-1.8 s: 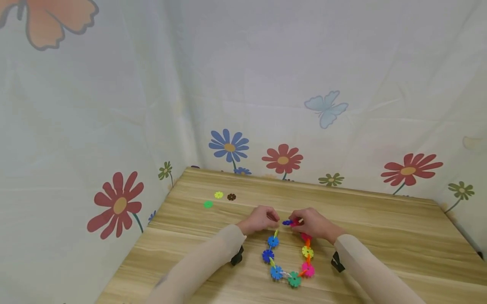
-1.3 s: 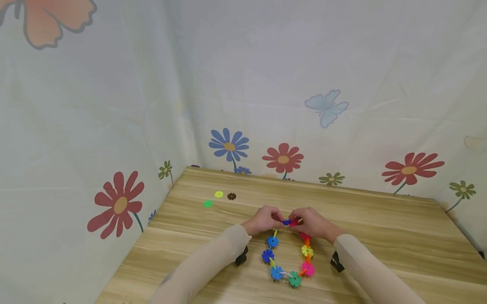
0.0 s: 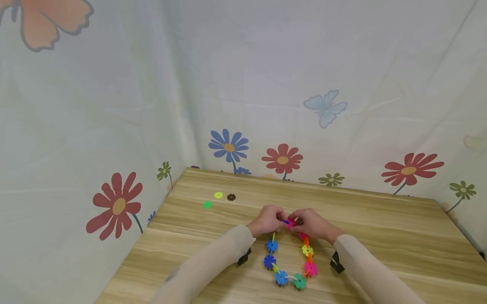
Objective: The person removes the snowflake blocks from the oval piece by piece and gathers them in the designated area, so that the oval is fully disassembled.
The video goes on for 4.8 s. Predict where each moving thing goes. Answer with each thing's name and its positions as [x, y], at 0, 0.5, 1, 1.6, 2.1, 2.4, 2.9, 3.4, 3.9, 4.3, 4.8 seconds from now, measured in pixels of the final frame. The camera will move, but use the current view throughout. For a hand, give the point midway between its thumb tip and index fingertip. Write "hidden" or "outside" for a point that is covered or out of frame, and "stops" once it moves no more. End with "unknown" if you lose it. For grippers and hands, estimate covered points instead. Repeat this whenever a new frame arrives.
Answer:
chain of colorful snowflake blocks: [300, 281] [301, 281] [302, 282] [302, 282] [302, 283] [302, 283] [302, 283] [302, 283] [307, 282] [310, 281] [311, 282]
dark blue snowflake block: [286, 221] [284, 221] [271, 217] [248, 209] [243, 206] [245, 204] stops
left hand: [282, 222] [278, 221] [267, 216] [245, 208] [240, 206] [242, 204] [241, 200] [241, 200] [252, 211] [266, 220] [276, 222]

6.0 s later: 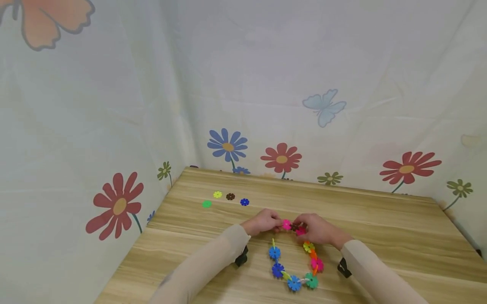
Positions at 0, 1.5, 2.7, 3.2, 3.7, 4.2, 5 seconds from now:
chain of colorful snowflake blocks: [311, 281] [320, 269] stops
pink snowflake block: [286, 225] [278, 227] [266, 221] [249, 216] [235, 210] [225, 208] [224, 207]
left hand: [278, 222] [275, 222] [263, 217] [246, 211] [232, 208] [222, 207] [220, 203]

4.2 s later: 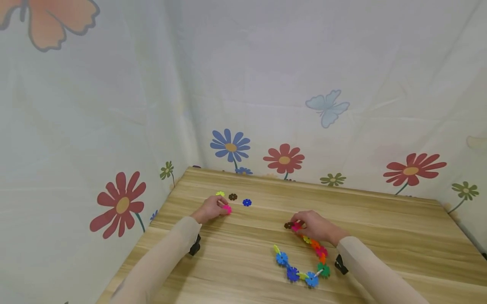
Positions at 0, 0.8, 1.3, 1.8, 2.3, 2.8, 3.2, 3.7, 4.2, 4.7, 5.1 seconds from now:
chain of colorful snowflake blocks: [323, 270] [323, 270] [323, 271] [323, 268] [323, 266] [324, 263] [327, 258] [327, 260] stops
left hand: [224, 207] [222, 204] [232, 204] [257, 216] [273, 223] [277, 224] stops

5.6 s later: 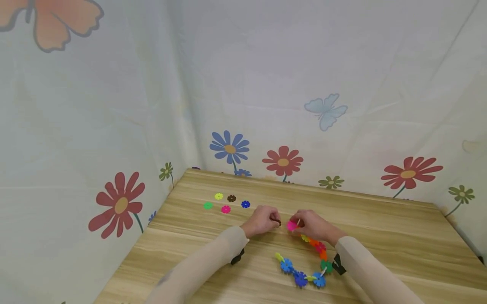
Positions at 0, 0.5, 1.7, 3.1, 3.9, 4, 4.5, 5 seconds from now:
chain of colorful snowflake blocks: [326, 266] [328, 267] [328, 267] [325, 265] [326, 264] [326, 264] [326, 265] [326, 255]
brown snowflake block: [276, 221] [263, 219] [241, 213] stops
left hand: [274, 222] [261, 217] [238, 212] [270, 225] [281, 226] stops
right hand: [284, 226] [285, 227] [286, 227] [282, 226] [282, 225] [284, 226] [291, 234] [289, 231]

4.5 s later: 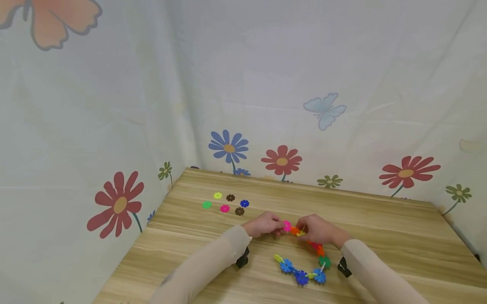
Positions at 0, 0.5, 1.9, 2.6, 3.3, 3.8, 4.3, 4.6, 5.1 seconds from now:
chain of colorful snowflake blocks: [325, 263] [325, 254] [325, 248] [325, 248] stops
pink snowflake block: [287, 226] [285, 226] [262, 214] [261, 211] [263, 205] stops
left hand: [279, 225] [279, 225] [262, 215] [258, 211] [258, 204] [257, 200] [262, 212] [269, 220] [279, 225]

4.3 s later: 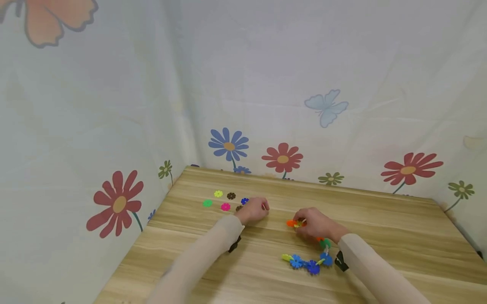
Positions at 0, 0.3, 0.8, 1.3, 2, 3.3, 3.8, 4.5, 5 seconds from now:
orange snowflake block: [291, 223] [291, 224] [290, 224] [289, 225] [288, 225] [284, 222] [272, 217] [258, 213] [256, 210]
left hand: [263, 210] [270, 219] [281, 224] [281, 225] [284, 226] [279, 222] [269, 217] [253, 213] [250, 209]

